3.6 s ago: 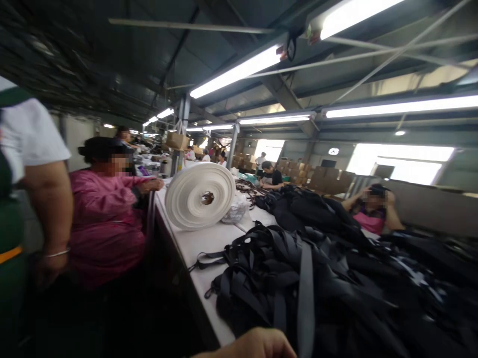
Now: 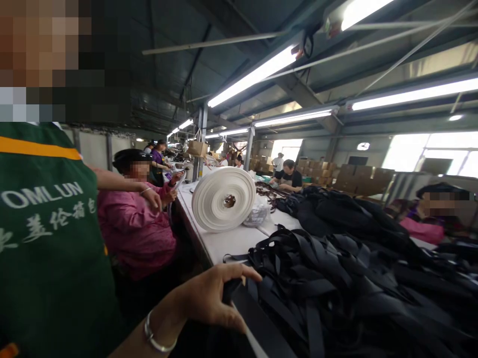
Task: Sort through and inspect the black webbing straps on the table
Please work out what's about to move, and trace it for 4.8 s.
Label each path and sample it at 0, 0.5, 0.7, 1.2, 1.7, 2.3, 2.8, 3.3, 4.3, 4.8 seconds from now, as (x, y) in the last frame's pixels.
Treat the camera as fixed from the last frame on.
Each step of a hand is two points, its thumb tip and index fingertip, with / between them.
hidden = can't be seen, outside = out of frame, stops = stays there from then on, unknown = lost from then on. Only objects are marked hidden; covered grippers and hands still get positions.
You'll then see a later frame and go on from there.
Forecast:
black webbing strap: (254, 318) (327, 356) (329, 313) (342, 332) (350, 330) outside outside (366, 347) outside outside
left hand: (247, 352)/(259, 285) (273, 335)/(278, 341) (288, 323)/(297, 340) outside outside outside outside outside (322, 330)/(337, 334) (277, 327)/(273, 337)

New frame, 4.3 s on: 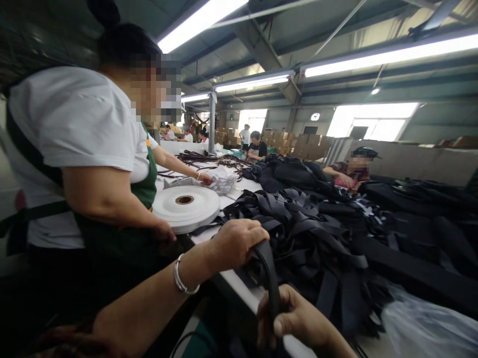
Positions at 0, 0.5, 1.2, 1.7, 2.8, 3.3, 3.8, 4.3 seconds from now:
black webbing strap: (270, 278) (276, 262) (268, 271) (274, 270) (267, 273) (278, 281) (274, 275) (275, 277)
left hand: (255, 246)/(265, 245) (232, 259)/(230, 266) (260, 294)/(272, 302) (285, 324)/(281, 316) (267, 294)/(259, 314) (289, 298)/(288, 310) (267, 282)/(263, 288) (268, 284)/(264, 276)
right hand: (278, 337)/(260, 323) (299, 252)/(290, 236) (276, 240)/(289, 221) (276, 237)/(294, 223) (284, 253)/(293, 247) (270, 273)/(266, 258) (280, 259)/(275, 253) (280, 259)/(272, 256)

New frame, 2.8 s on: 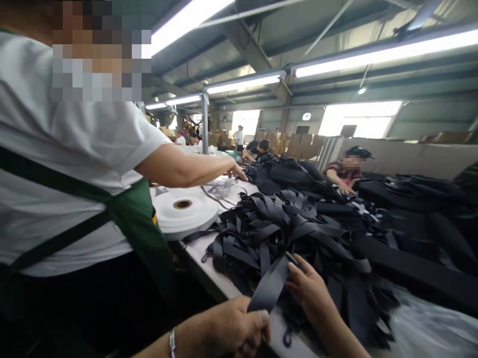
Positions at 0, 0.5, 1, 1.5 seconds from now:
black webbing strap: (270, 286) (285, 301) (279, 289) (280, 292)
left hand: (274, 315)/(266, 338) (301, 327)/(299, 337) (272, 299)/(267, 306) (273, 300)/(267, 289)
right hand: (288, 262)/(295, 253) (275, 289)/(270, 271) (284, 271)/(278, 264) (285, 272)/(275, 268)

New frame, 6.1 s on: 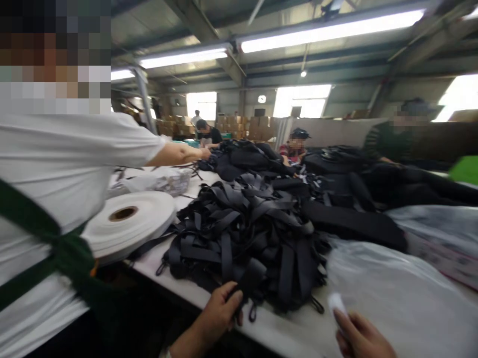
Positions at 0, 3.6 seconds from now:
small white strip: (337, 306) (287, 298)
right hand: (332, 306)/(339, 325) (297, 316)/(292, 325)

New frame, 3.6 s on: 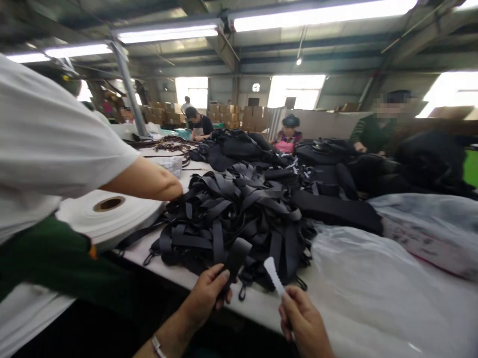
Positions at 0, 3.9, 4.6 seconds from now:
black webbing strap: (235, 262) (198, 263) (217, 280)
small white strip: (275, 277) (204, 264) (222, 282)
left hand: (231, 270)/(234, 280) (198, 248)/(203, 252) (224, 281)/(231, 275)
right hand: (283, 293)/(279, 301) (209, 260)/(206, 264) (225, 279)/(224, 268)

